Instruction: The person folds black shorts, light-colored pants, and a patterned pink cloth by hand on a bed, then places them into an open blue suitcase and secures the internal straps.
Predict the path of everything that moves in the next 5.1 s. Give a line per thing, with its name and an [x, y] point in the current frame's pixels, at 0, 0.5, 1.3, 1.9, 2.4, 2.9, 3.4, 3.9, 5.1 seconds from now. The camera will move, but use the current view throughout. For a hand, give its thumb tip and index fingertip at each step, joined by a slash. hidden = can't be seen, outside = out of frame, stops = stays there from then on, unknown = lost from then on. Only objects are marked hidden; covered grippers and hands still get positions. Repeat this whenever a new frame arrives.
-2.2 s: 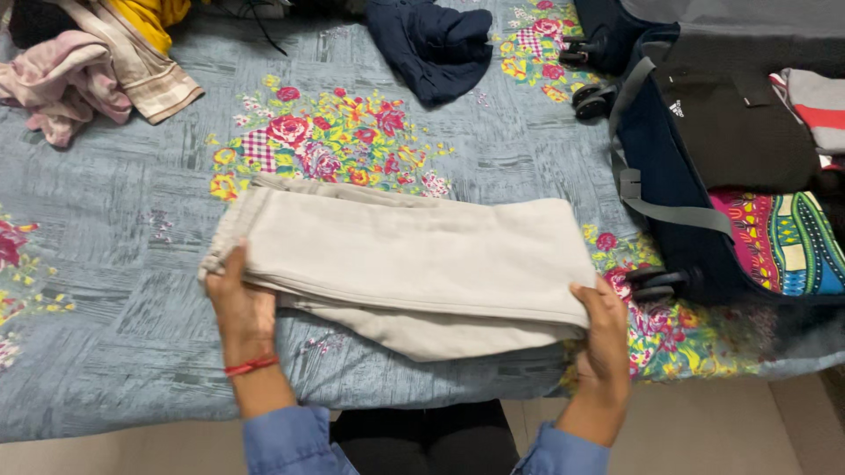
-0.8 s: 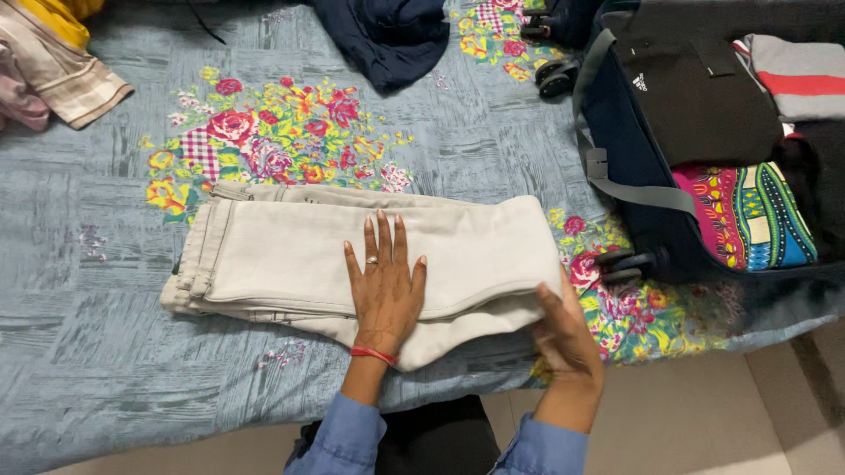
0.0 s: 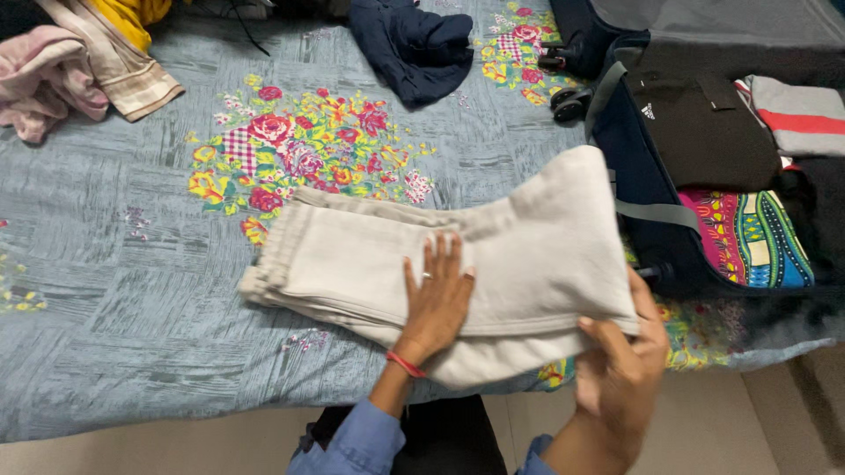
light beige pants: [442, 277] [408, 275] [369, 261] [361, 273] [361, 271] [360, 272] [361, 272] [365, 274] [365, 280]
left hand: [470, 278]/[451, 237] [471, 288]/[462, 245] [323, 259]/[347, 247] [266, 234]/[213, 207] [321, 248]/[269, 229] [301, 241]/[271, 251] [296, 241]/[276, 266] [292, 246]/[278, 267] [295, 254]/[280, 292]
right hand: [587, 323]/[608, 259] [495, 307]/[513, 249] [383, 283]/[390, 242] [364, 279]/[389, 233] [382, 268]/[398, 229] [387, 267]/[401, 230] [385, 271]/[402, 233] [340, 321]/[354, 264] [419, 266]/[462, 238]

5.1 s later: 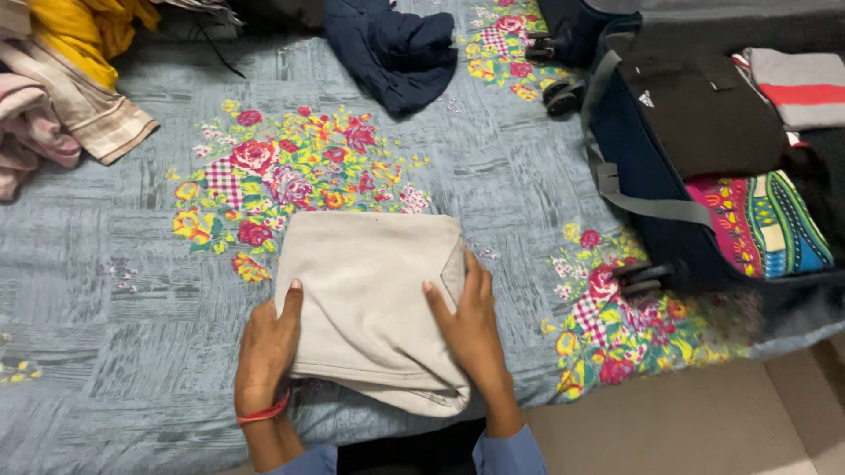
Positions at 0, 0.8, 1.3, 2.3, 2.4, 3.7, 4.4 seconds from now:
light beige pants: [372, 303] [394, 288] [523, 248] [771, 147] [799, 122] [831, 82] [815, 93]
left hand: [297, 283]/[285, 320] [325, 290]/[327, 277] [480, 276]/[456, 251] [758, 204]/[703, 173] [789, 172]/[742, 144] [723, 171]/[737, 128] [709, 158]/[722, 125]
right hand: [426, 286]/[468, 251] [503, 288]/[481, 285] [694, 321]/[629, 260] [805, 217]/[778, 190] [831, 188]/[808, 167] [736, 132]/[772, 107] [713, 167]/[743, 146]

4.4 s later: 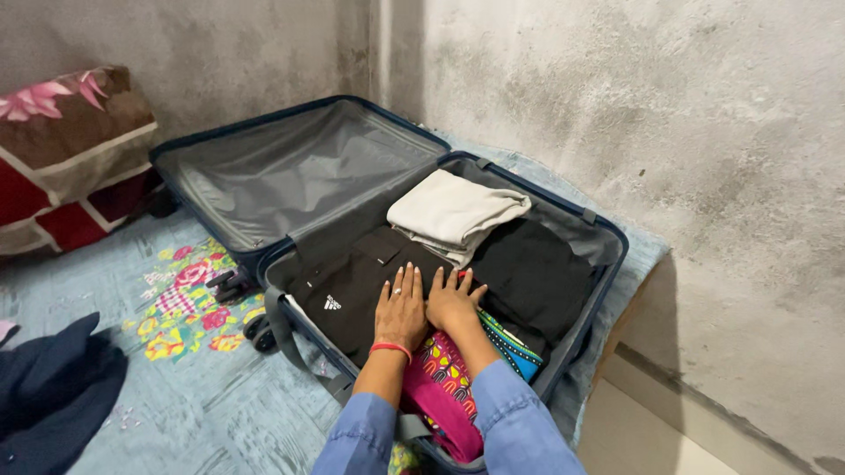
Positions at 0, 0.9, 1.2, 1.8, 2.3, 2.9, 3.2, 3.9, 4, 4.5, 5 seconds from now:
left hand: [422, 300]/[414, 270] outside/[221, 457] outside outside outside outside outside outside outside outside outside
right hand: [432, 300]/[444, 270] [289, 402]/[281, 379] outside outside outside outside outside outside outside outside outside

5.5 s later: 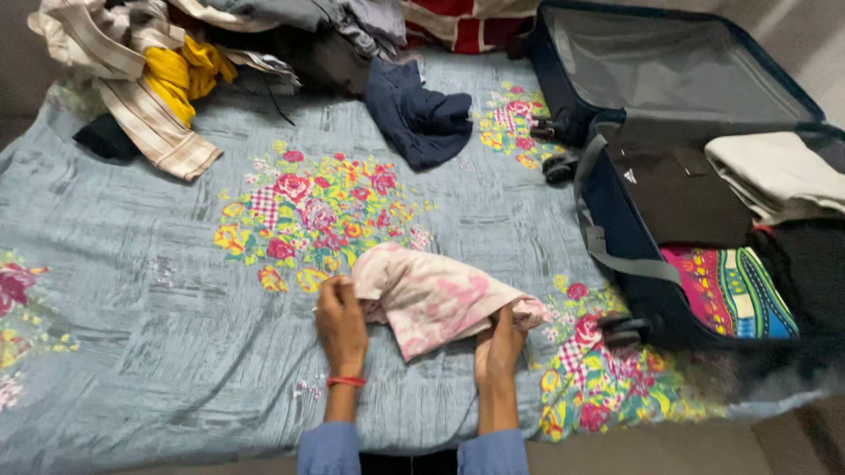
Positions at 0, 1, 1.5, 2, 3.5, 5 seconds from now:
pink patterned cloth: [436, 300] [437, 301] [439, 297] [408, 269] [404, 262] [504, 228]
left hand: [346, 278]/[346, 279] [370, 281]/[346, 286] [350, 275]/[369, 288] [418, 306]/[388, 269] [423, 299]/[426, 277] [516, 236]/[508, 210]
right hand: [505, 300]/[506, 290] [528, 304]/[533, 295] [548, 303]/[537, 300] [500, 300]/[495, 291] [471, 303]/[481, 294] [531, 216]/[514, 219]

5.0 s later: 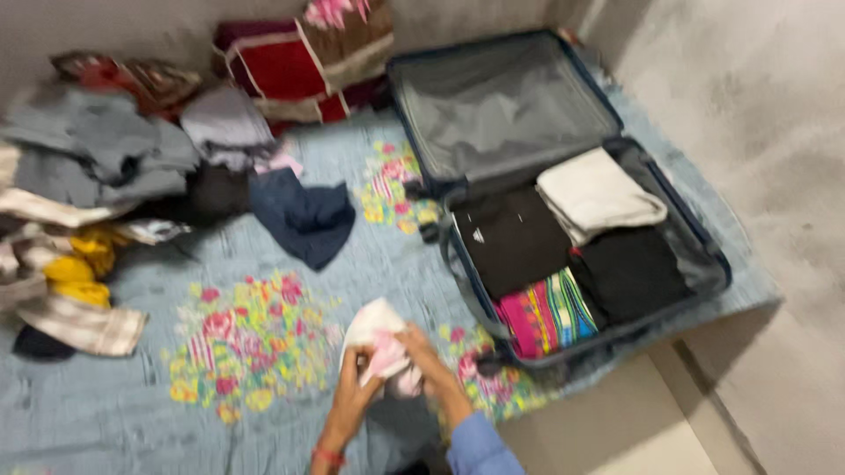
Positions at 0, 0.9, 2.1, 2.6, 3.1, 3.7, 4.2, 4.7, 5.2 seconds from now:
pink patterned cloth: [382, 346] [545, 345] [585, 298] [651, 252] [672, 219] [636, 238] [574, 289] [567, 301] [544, 311]
left hand: [378, 374]/[372, 351] [569, 326]/[575, 311] [560, 222]/[543, 226] [616, 230]/[618, 235] [633, 264]/[596, 224] [580, 259]/[600, 245] [530, 283]/[523, 281] [557, 308]/[549, 275] [543, 329]/[516, 292]
right hand: [395, 338]/[390, 332] [546, 344]/[560, 296] [636, 247]/[641, 265] [674, 211]/[653, 219] [755, 188]/[712, 187] [696, 230]/[659, 226] [610, 272]/[594, 268] [557, 305]/[562, 275] [546, 319]/[545, 290]

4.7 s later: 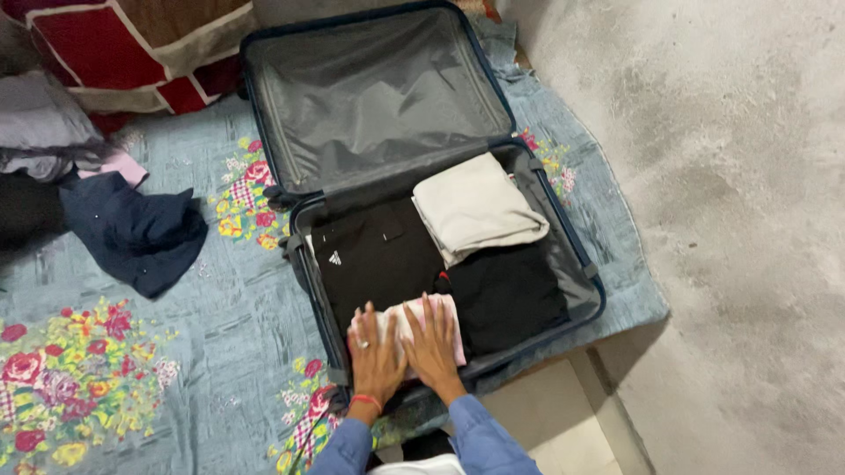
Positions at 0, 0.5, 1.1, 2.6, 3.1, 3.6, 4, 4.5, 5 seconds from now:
grey suitcase strap with buckle: [298, 274] [298, 274] [315, 360] [394, 278] [403, 279] [404, 277] [411, 272] [426, 258] [434, 259]
grey suitcase strap with buckle: hidden hidden hidden [498, 227] [507, 216] [497, 220] [483, 233] [460, 244] [453, 259]
left hand: [401, 342]/[389, 309] [399, 357]/[374, 316] [327, 333]/[336, 346] [410, 292]/[399, 288] [406, 287]/[402, 289] [405, 288]/[404, 286] [408, 280]/[408, 286] [425, 255]/[429, 269] [434, 275]/[434, 267]
right hand: [404, 337]/[409, 305] [403, 345]/[407, 311] [485, 280]/[485, 282] [495, 249]/[494, 227] [505, 226]/[518, 205] [501, 228]/[503, 212] [490, 233]/[481, 226] [469, 247]/[464, 240] [456, 260]/[451, 255]

